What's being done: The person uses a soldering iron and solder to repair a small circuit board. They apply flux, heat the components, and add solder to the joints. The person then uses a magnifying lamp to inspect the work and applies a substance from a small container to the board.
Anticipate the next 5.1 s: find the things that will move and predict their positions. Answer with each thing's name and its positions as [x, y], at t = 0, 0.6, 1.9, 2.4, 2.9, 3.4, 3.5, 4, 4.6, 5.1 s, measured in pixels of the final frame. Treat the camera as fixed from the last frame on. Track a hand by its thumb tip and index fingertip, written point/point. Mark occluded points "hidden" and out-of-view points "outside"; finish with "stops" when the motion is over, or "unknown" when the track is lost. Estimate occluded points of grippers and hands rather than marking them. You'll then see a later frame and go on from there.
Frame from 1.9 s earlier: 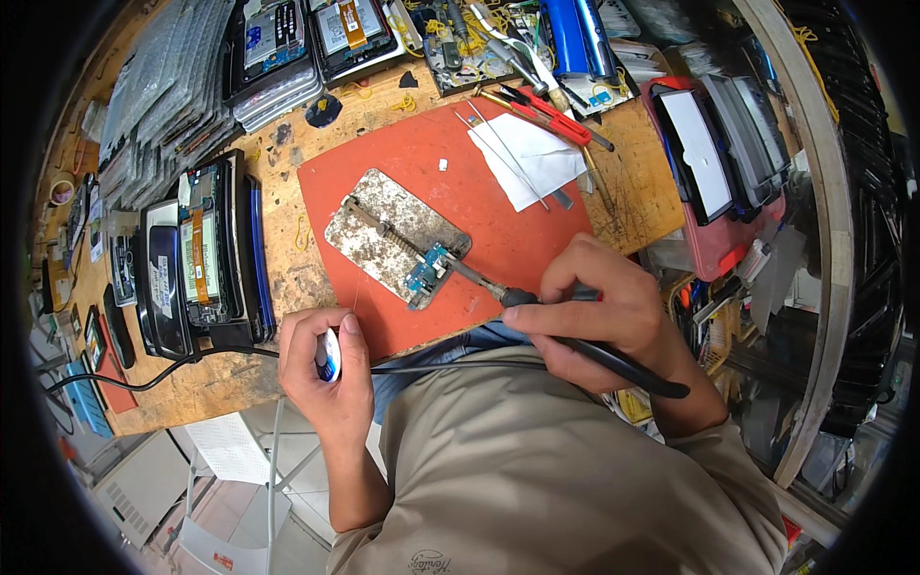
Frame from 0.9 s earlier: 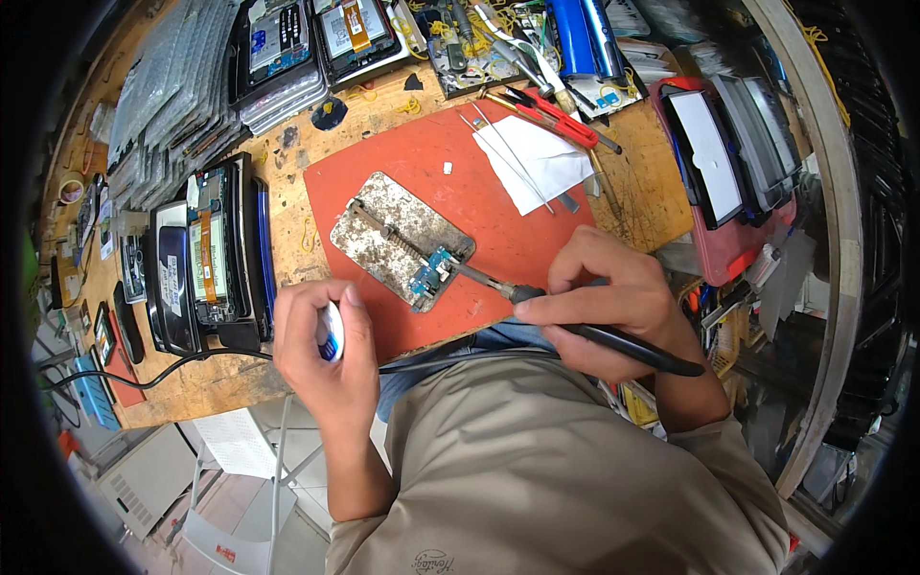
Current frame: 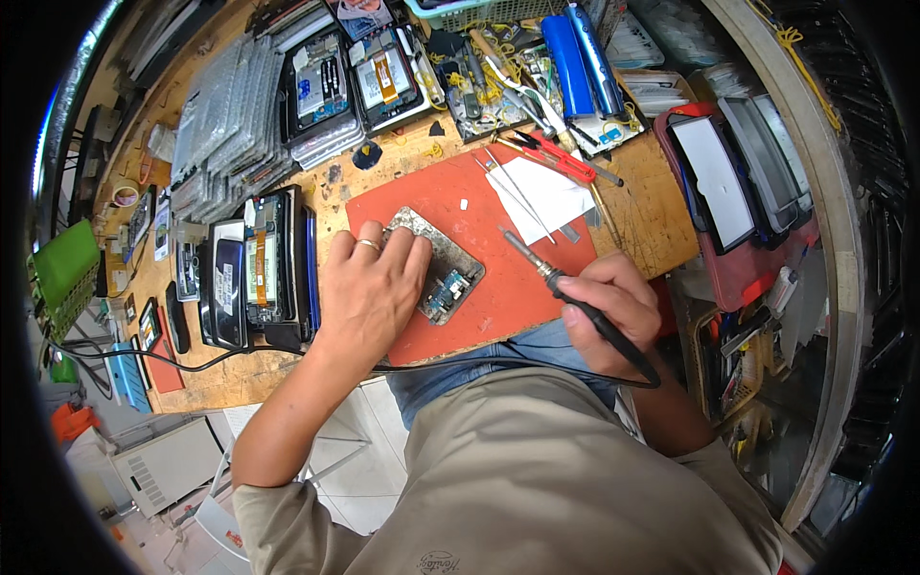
black-handled soldering iron: [569, 292] [561, 295] [492, 236] [463, 295] [463, 296] [489, 331] [493, 334] [485, 341] stops
small solder wire spool: hidden hidden hidden [393, 400] [392, 397] [394, 379] stops
rusty metal circuit board holder: [430, 264] [421, 268] [421, 244] [419, 235] stops
left hand: [405, 267]/[406, 258] [412, 265]/[395, 282] [386, 361]/[377, 353] [426, 373]/[417, 367] [422, 365]/[410, 355] [409, 345]/[400, 339] stops
right hand: [566, 307]/[561, 279] [558, 303]/[552, 280] [456, 293]/[461, 263] [452, 369]/[449, 327] [449, 338]/[444, 331] [496, 361]/[472, 333] [501, 361]/[475, 337] [491, 358]/[473, 337] stops

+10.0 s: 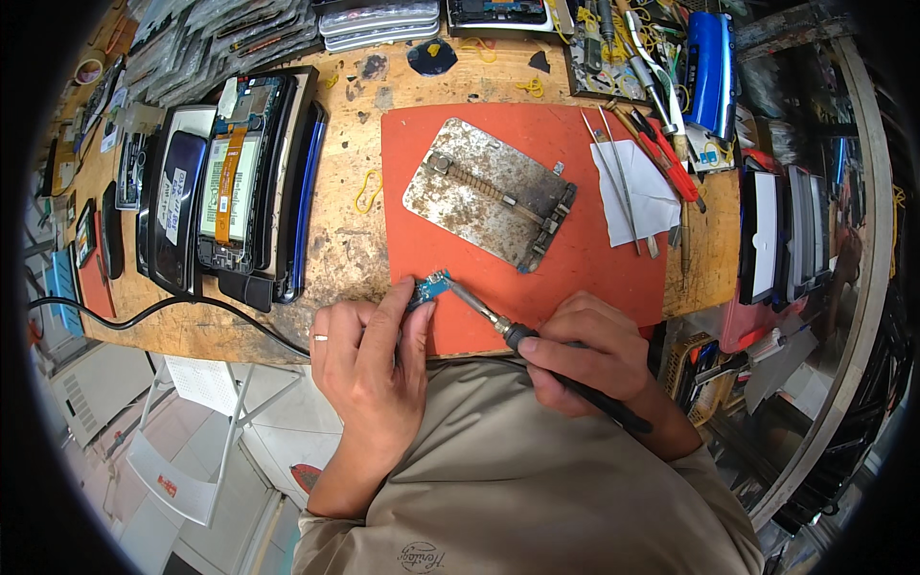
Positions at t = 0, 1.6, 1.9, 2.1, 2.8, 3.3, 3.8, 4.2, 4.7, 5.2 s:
black-handled soldering iron: [529, 344] [529, 344] [528, 344] [534, 341] [541, 343] [543, 336] [512, 309] [506, 312] stops
small solder wire spool: hidden hidden hidden hidden [367, 364] [363, 344] stops
small blue circuit board: hidden hidden hidden [430, 289] [404, 270] stops
right hand: [533, 356]/[520, 344] [533, 356]/[519, 344] [533, 357]/[520, 345] [537, 356]/[525, 341] [538, 356]/[532, 338] [541, 349]/[536, 326] [522, 322]/[496, 305] [519, 323]/[493, 309] stops

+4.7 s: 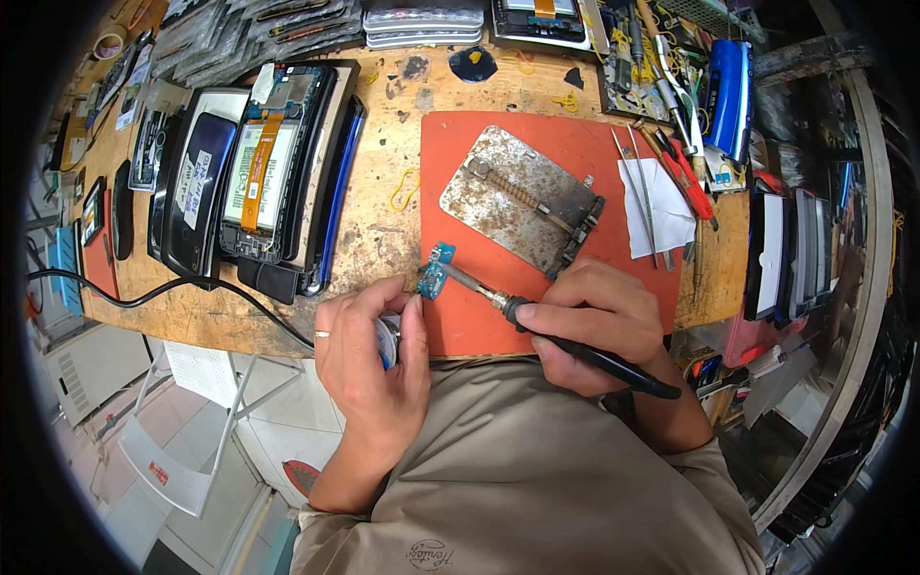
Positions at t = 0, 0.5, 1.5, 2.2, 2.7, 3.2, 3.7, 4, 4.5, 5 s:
black-handled soldering iron: [533, 318] [531, 317] [535, 322] [534, 321] [561, 327] [552, 340] [528, 347] stops
small solder wire spool: [387, 341] [387, 340] [410, 336] [409, 336] [409, 337] [390, 367] hidden hidden hidden hidden
small blue circuit board: [434, 270] [434, 270] [440, 271] [442, 273] [444, 274] [445, 291] stops
left hand: [411, 304]/[396, 283] [411, 304]/[396, 283] [434, 301]/[418, 274] unknown
right hand: [540, 334]/[520, 312] [540, 333]/[519, 310] [541, 337]/[524, 313] [546, 337]/[525, 313] [563, 344]/[553, 321] [554, 355]/[545, 333] [537, 356]/[515, 339] stops

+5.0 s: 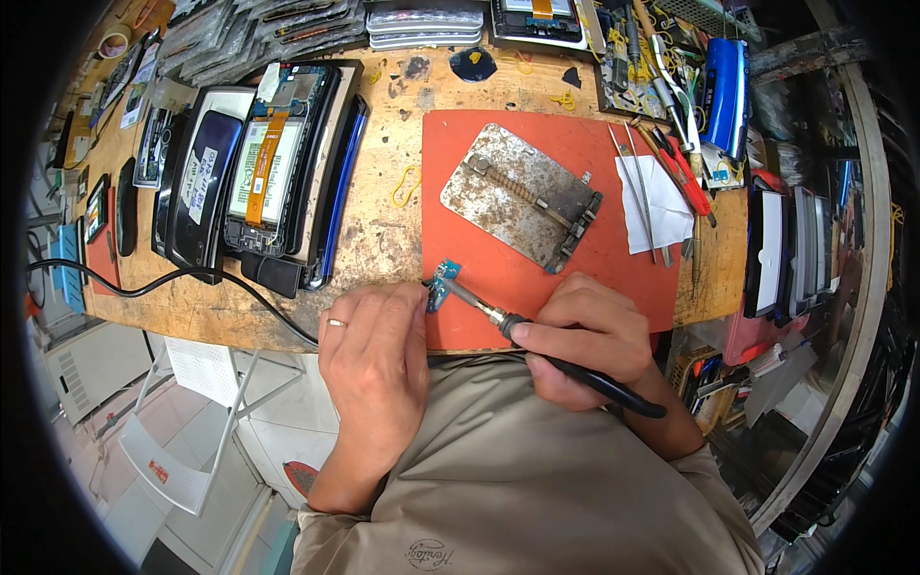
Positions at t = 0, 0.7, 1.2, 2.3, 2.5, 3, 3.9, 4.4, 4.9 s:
black-handled soldering iron: [528, 335] [527, 333] [525, 332] [527, 338] [529, 339] [527, 333] [525, 333] [522, 332] [561, 320]
right hand: [535, 348]/[514, 329] [537, 348]/[513, 329] [535, 346]/[512, 328] [536, 345]/[515, 330] [538, 352]/[517, 335] [537, 345]/[516, 328] [532, 341]/[518, 327] [534, 343]/[518, 324] [557, 332]/[550, 309]

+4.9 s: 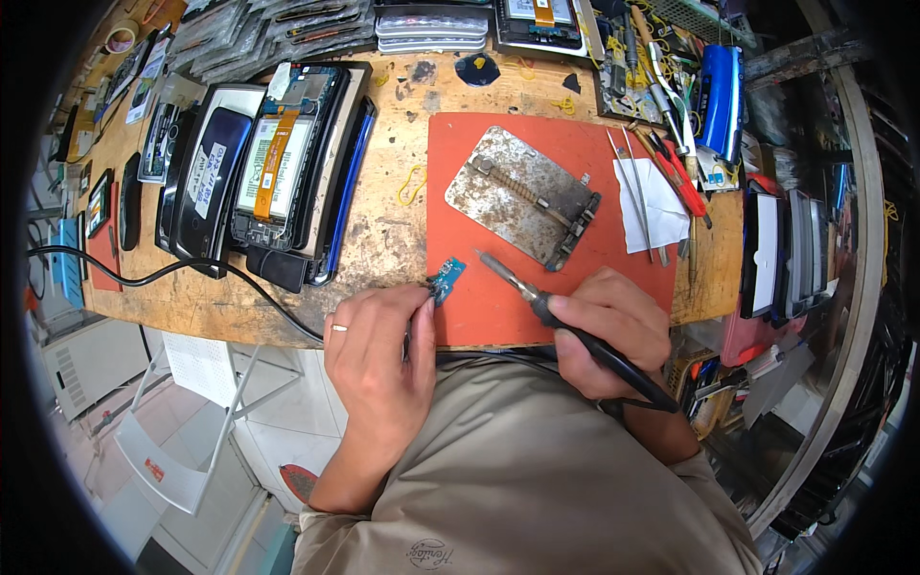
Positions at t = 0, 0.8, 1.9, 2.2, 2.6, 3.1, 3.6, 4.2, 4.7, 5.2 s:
black-handled soldering iron: [561, 316] [545, 328] [539, 328] [567, 328] [567, 334] [563, 338] [547, 340] stops
left hand: [418, 305]/[420, 299] [431, 308]/[430, 295] [436, 310]/[432, 290] [435, 311]/[428, 294] [432, 305]/[431, 283] [442, 317]/[447, 287] stops
right hand: [557, 329]/[550, 305] [550, 343]/[550, 314] [544, 338]/[537, 316] [561, 343]/[563, 321] [565, 346]/[563, 329] [560, 352]/[555, 336] [551, 352]/[535, 343] stops

